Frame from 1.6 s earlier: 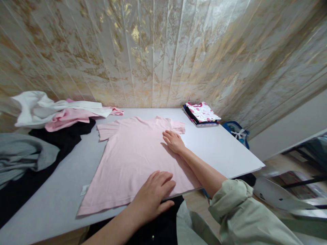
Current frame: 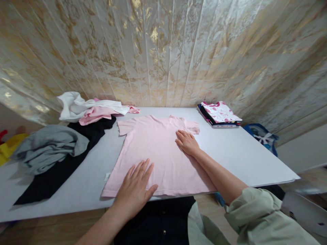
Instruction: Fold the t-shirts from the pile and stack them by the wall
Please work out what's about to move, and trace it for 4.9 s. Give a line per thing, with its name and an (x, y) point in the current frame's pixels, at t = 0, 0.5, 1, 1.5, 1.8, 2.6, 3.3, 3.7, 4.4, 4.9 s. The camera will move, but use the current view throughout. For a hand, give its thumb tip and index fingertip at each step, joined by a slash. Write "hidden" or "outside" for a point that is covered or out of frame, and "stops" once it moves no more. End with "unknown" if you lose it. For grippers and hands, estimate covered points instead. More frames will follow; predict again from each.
light pink t-shirt with bunny print: (158, 148) (158, 148) (158, 148) (158, 148) (158, 148) (158, 148) (158, 148) (158, 148) (157, 140) (158, 139)
left hand: (155, 184)/(153, 165) (151, 167)/(147, 153) (138, 145)/(134, 136) (159, 129)/(157, 123) (153, 123)/(151, 118) (155, 119)/(151, 114) (163, 126)/(160, 120) (165, 125)/(160, 118) (187, 132)/(186, 125) (184, 129)/(185, 128)
right hand: (177, 139)/(176, 132) (176, 140)/(176, 132) (176, 140)/(176, 133) (166, 131)/(166, 126) (170, 122)/(172, 118) (165, 120)/(167, 115) (166, 120)/(168, 115) (195, 119)/(199, 120) (196, 119)/(195, 119) (191, 118)/(188, 118)

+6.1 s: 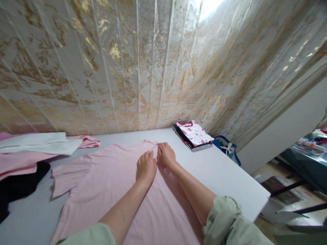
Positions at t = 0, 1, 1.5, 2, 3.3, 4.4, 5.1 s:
light pink t-shirt with bunny print: (130, 182) (129, 182) (129, 190) (129, 190) (129, 190) (123, 197) (124, 195)
left hand: (153, 158)/(153, 151) (153, 158)/(152, 149) (152, 160)/(152, 152) (153, 161)/(153, 152) (125, 190)/(129, 180) (82, 164)/(83, 163) (95, 156)/(95, 151)
right hand: (160, 148)/(158, 143) (163, 140)/(160, 136) (157, 159)/(157, 150) (155, 153)/(155, 146) (132, 159)/(134, 150) (89, 182)/(87, 171) (105, 170)/(99, 163)

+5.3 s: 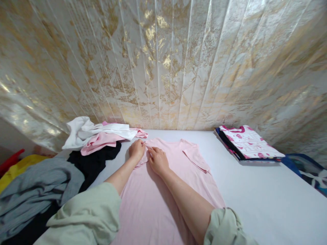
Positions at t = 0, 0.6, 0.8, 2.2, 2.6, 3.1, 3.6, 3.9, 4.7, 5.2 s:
left hand: (143, 144)/(143, 144) (143, 144)/(145, 143) (143, 143)/(145, 139) (155, 151)/(153, 142) (157, 152)/(153, 143) (141, 158)/(140, 149) (130, 162)/(133, 155) (134, 161)/(134, 159) (132, 161)/(133, 161) (131, 161)/(131, 161)
right hand: (151, 155)/(147, 152) (151, 155)/(149, 152) (151, 156)/(149, 152) (186, 155)/(190, 147) (185, 153)/(190, 146) (189, 161)/(193, 151) (185, 163)/(187, 153) (145, 158)/(146, 149) (140, 150)/(141, 142) (138, 151)/(143, 141)

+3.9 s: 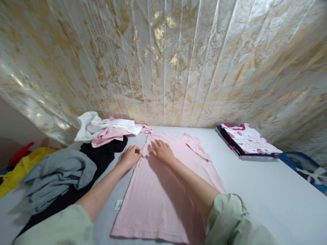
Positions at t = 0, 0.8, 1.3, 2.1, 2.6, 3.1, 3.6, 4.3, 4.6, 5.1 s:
left hand: (140, 154)/(140, 152) (138, 154)/(139, 154) (137, 154)/(138, 154) (135, 154)/(136, 155) (138, 153)/(139, 154) (142, 144)/(142, 141) (157, 143)/(155, 137) (163, 138)/(164, 135) (164, 139)/(162, 133) (164, 138)/(160, 132)
right hand: (151, 151)/(152, 143) (145, 144)/(146, 137) (144, 145)/(147, 136) (140, 151)/(146, 139) (145, 150)/(151, 140) (176, 150)/(181, 142) (180, 147)/(184, 141) (190, 142)/(194, 137) (186, 139)/(185, 135) (182, 137)/(186, 133)

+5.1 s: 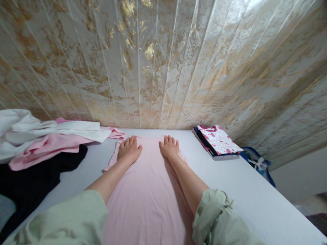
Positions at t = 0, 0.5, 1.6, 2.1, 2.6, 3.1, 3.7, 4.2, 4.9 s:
left hand: (140, 145)/(135, 137) (141, 144)/(138, 139) (144, 148)/(142, 140) (149, 162)/(147, 151) outside/(145, 208) (131, 211)/(139, 200) (152, 199)/(153, 180) outside/(120, 225) outside

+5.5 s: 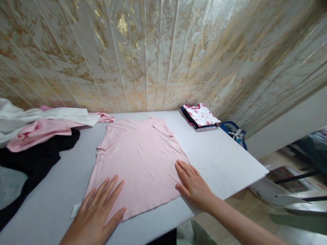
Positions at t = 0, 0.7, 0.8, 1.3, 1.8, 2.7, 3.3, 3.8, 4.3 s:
light pink t-shirt with bunny print: (137, 155) (143, 152) (143, 152) (143, 149) (145, 153) (139, 154) (141, 152) (140, 152) (137, 161)
left hand: (119, 209)/(122, 184) (173, 127)/(170, 128) (177, 127)/(169, 127) (170, 128)/(168, 129) (158, 122)/(156, 125) (145, 129)/(148, 125) (156, 125)/(155, 119) (153, 122)/(155, 119) (144, 146)/(147, 141)
right hand: (178, 183)/(175, 166) (188, 155)/(188, 156) (188, 155)/(188, 157) (184, 155)/(183, 154) (171, 158)/(169, 155) (151, 167)/(146, 162) (151, 170)/(146, 165) (149, 176)/(141, 165) (151, 166)/(143, 164)

